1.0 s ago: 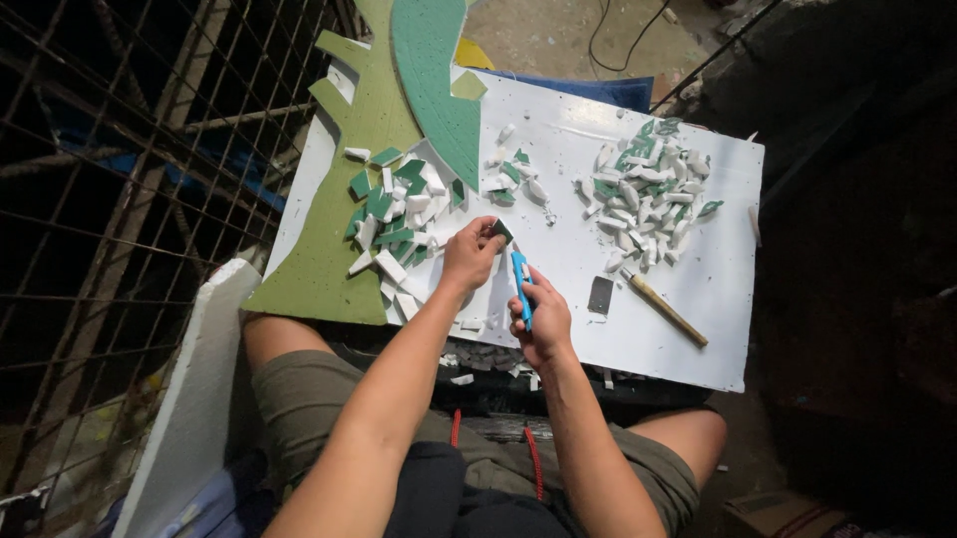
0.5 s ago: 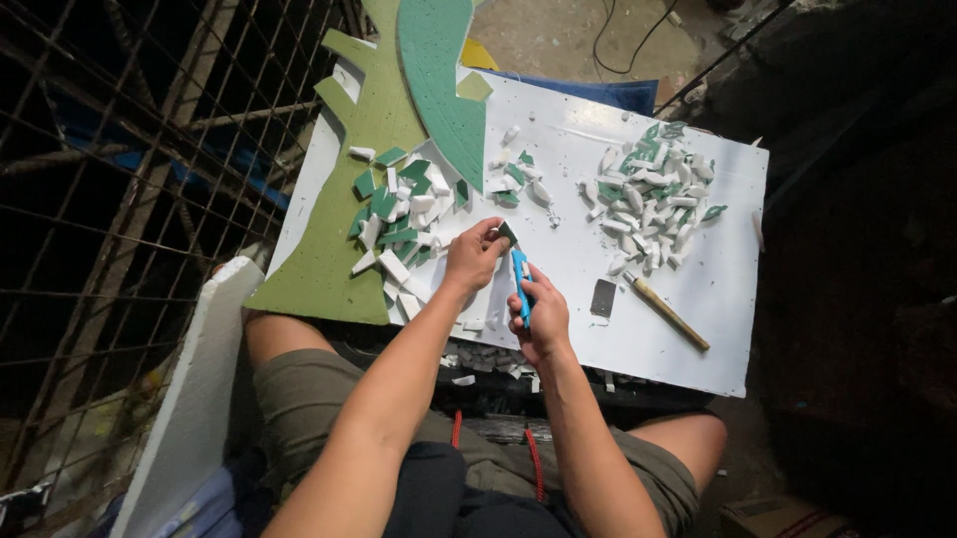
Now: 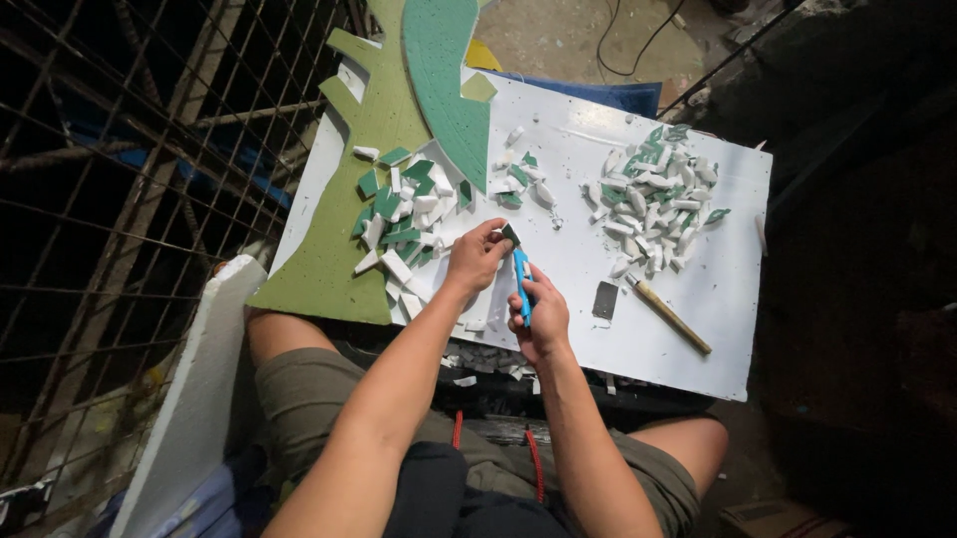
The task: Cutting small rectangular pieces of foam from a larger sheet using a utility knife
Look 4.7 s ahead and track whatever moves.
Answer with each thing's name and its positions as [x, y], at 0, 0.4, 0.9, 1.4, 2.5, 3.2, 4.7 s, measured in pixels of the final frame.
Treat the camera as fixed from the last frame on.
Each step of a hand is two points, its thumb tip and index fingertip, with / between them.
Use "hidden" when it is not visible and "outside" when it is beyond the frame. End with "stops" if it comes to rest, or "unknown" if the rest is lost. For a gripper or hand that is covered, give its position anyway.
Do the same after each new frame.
blue utility knife: [522, 281] [529, 292] [528, 275] [526, 275] [546, 284] [542, 253] [536, 280]
right hand: [526, 279]/[528, 263] [535, 293]/[537, 276] [526, 296]/[531, 260] [526, 298]/[530, 265] [536, 297]/[544, 273] [535, 269]/[547, 253] [537, 291]/[542, 267]

